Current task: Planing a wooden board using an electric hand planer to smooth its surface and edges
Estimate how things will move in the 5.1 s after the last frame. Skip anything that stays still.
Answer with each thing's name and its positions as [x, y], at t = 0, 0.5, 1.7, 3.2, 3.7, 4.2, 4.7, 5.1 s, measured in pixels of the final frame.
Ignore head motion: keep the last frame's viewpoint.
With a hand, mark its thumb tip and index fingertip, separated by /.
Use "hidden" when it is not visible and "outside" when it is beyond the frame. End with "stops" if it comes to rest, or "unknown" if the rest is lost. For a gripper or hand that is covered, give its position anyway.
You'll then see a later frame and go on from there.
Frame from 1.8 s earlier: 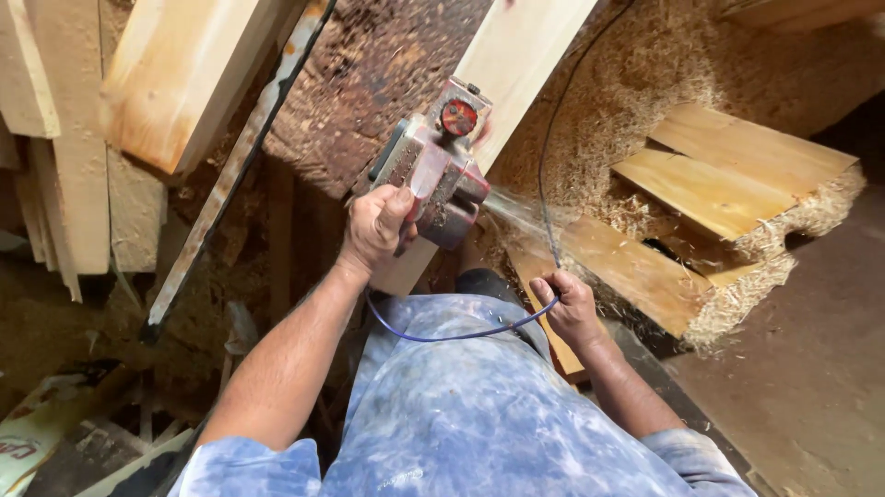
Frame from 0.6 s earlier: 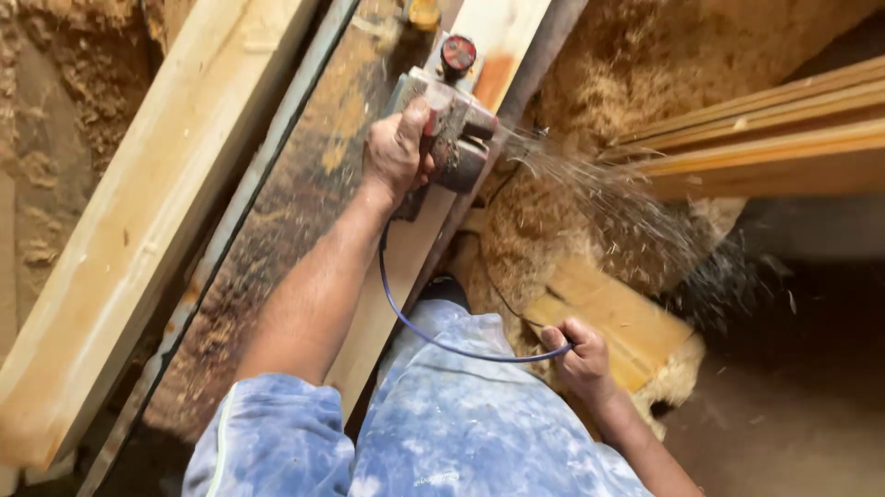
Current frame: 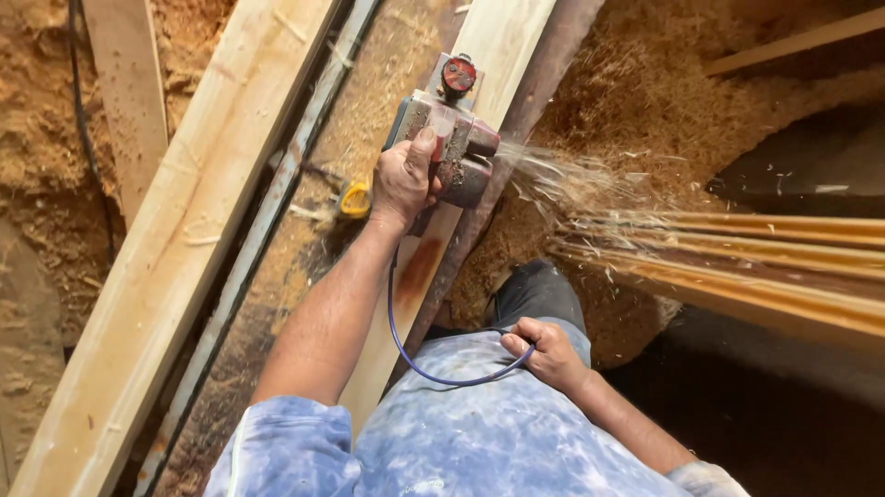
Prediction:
red and grey electric hand planer: [445, 142] outside outside [406, 261] [371, 407] outside outside outside
blue power cord: [463, 382] [550, 137] outside hidden hidden outside outside outside
left hand: [431, 130]/[434, 168] outside outside [393, 267]/[402, 297] [344, 411]/[356, 423] outside outside outside
right hand: [505, 336]/[512, 344] [586, 167]/[556, 156] outside [413, 227]/[426, 204] [441, 368]/[443, 359] [453, 496]/[465, 487] outside outside

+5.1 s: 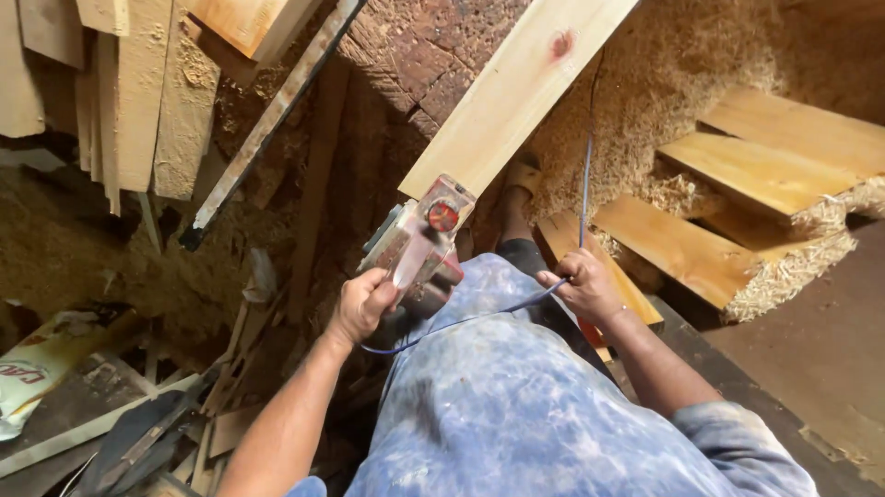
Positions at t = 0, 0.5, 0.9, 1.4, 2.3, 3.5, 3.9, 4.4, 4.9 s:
red and grey electric hand planer: [418, 251] [427, 238] [470, 183] [582, 64] [467, 183] outside outside outside outside
blue power cord: [505, 311] [502, 311] [518, 302] [540, 305] [522, 297] outside outside outside outside
left hand: [394, 284]/[395, 297] [400, 270]/[400, 283] [443, 212]/[438, 232] [579, 52]/[558, 90] [439, 207]/[433, 232] outside outside outside unknown
right hand: [540, 275]/[560, 283] [537, 278]/[558, 291] [554, 269]/[574, 287] [578, 266]/[591, 283] [563, 254]/[577, 276] outside outside outside outside

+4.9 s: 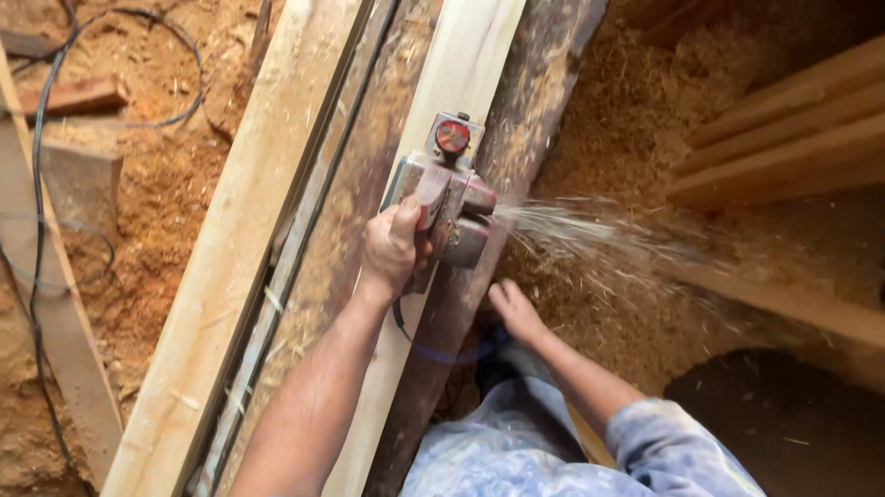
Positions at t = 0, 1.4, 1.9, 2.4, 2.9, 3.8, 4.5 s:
red and grey electric hand planer: [440, 200] [382, 403] outside outside outside outside outside
long pale board with reddish knots: [408, 297] [408, 297] [408, 297] [408, 297] [408, 297] outside outside
blue power cord: [436, 355] hidden outside outside outside outside outside
left hand: [418, 198]/[424, 232] [356, 426]/[376, 452] outside outside outside outside outside
right hand: [490, 289]/[496, 282] [529, 106]/[580, 104] [371, 424]/[381, 393] outside outside outside outside

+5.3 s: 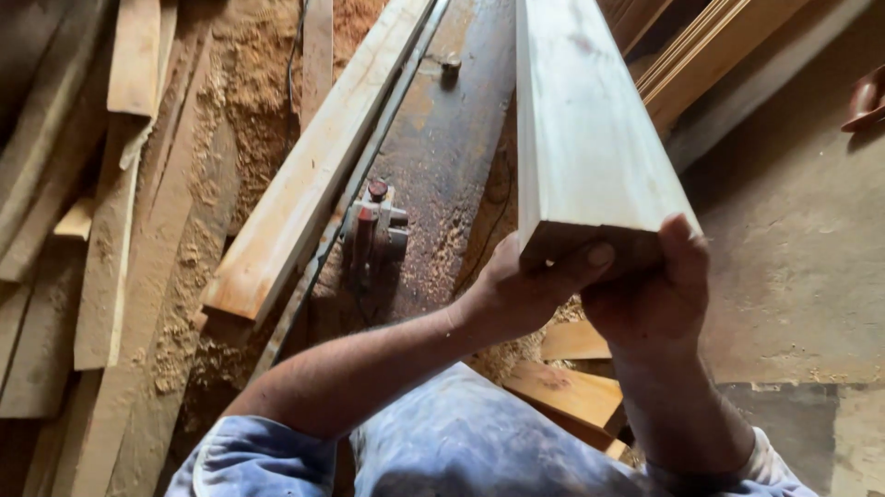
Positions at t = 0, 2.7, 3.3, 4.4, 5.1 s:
red and grey electric hand planer: [373, 231] [373, 231] [373, 231] [367, 261] [477, 185]
long pale board with reddish knots: [584, 97] [474, 173] [477, 164] [481, 160] [486, 132]
blue power cord: hidden hidden hidden [391, 345] [520, 236]
left hand: [598, 252]/[611, 234] [422, 398]/[403, 357] [421, 375]/[409, 345] [343, 266]/[356, 288] [462, 217]/[475, 232]
right hand: [685, 203]/[604, 209] [443, 223]/[478, 206] [450, 207]/[485, 189] [452, 186]/[486, 177] [480, 112]/[509, 97]

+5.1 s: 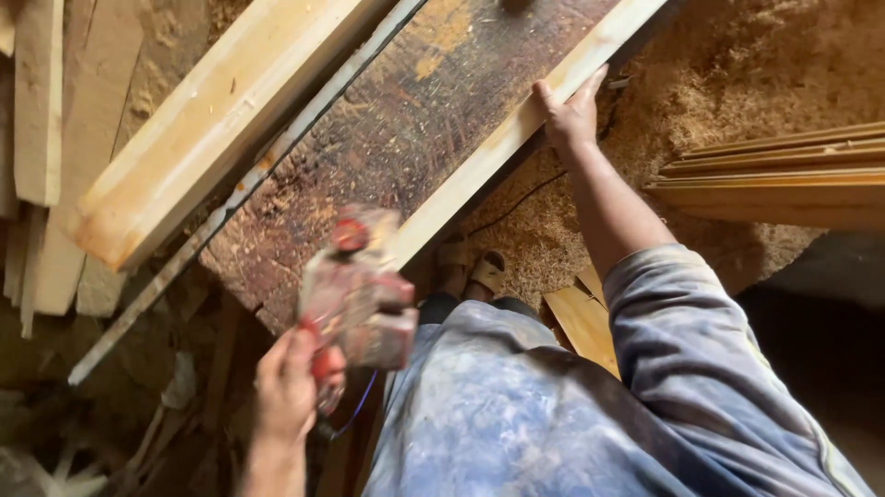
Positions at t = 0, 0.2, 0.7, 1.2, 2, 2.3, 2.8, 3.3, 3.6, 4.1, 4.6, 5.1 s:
red and grey electric hand planer: [354, 297] [433, 225] [467, 191] [561, 90] outside outside outside outside outside [325, 170] [311, 177] [311, 177]
long pale board with reddish knots: [526, 121] [539, 112] [567, 80] [642, 9] [642, 9] [642, 9] [642, 9] [642, 9] [642, 9] [642, 9] [642, 9] [475, 160]
blue power cord: [359, 405] hidden hidden hidden hidden hidden hidden hidden outside [324, 296] [242, 302] [242, 302]
left hand: [307, 333]/[326, 351] [397, 254]/[405, 275] [435, 209]/[429, 236] [539, 98]/[529, 134] outside outside outside outside outside [294, 207]/[293, 193] [359, 199]/[349, 168] [312, 362]/[293, 307]
right hand: [535, 82]/[609, 66] [541, 88]/[604, 63] [577, 56]/[601, 33] [631, 131]/[637, 137] [646, 221]/[650, 232] [654, 227]/[655, 242] [716, 178]/[711, 196] [705, 229]/[694, 244] [745, 177]/[740, 190] [668, 229]/[680, 233] [574, 295]/[589, 286] [491, 376]/[508, 369]

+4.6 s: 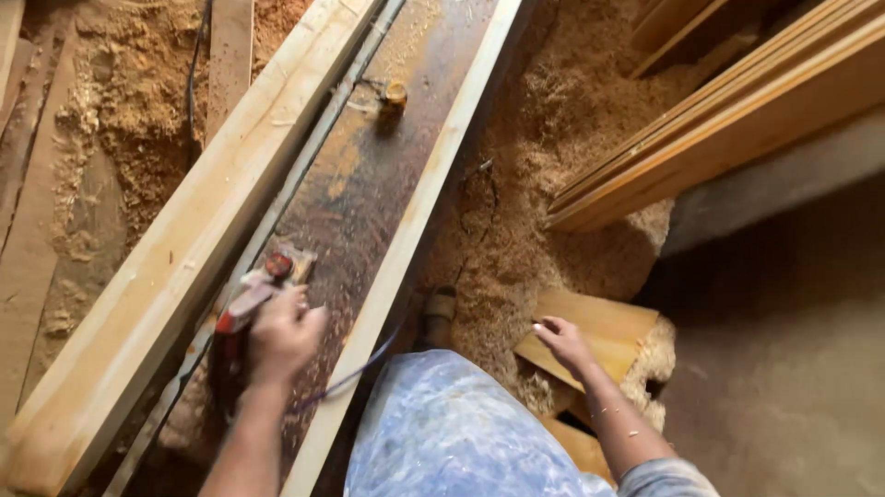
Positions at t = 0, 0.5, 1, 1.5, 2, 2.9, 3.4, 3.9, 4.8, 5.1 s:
long pale board with reddish knots: [422, 207] [413, 226] [421, 243] [429, 227] [464, 256] [449, 270] [399, 356] [485, 365] [513, 413] [522, 414]
left hand: [319, 313]/[302, 291] outside/[280, 456] outside/[280, 473] outside/[304, 483] outside unknown
right hand: [533, 327]/[541, 317] [501, 438]/[513, 426] outside outside outside outside outside outside unknown

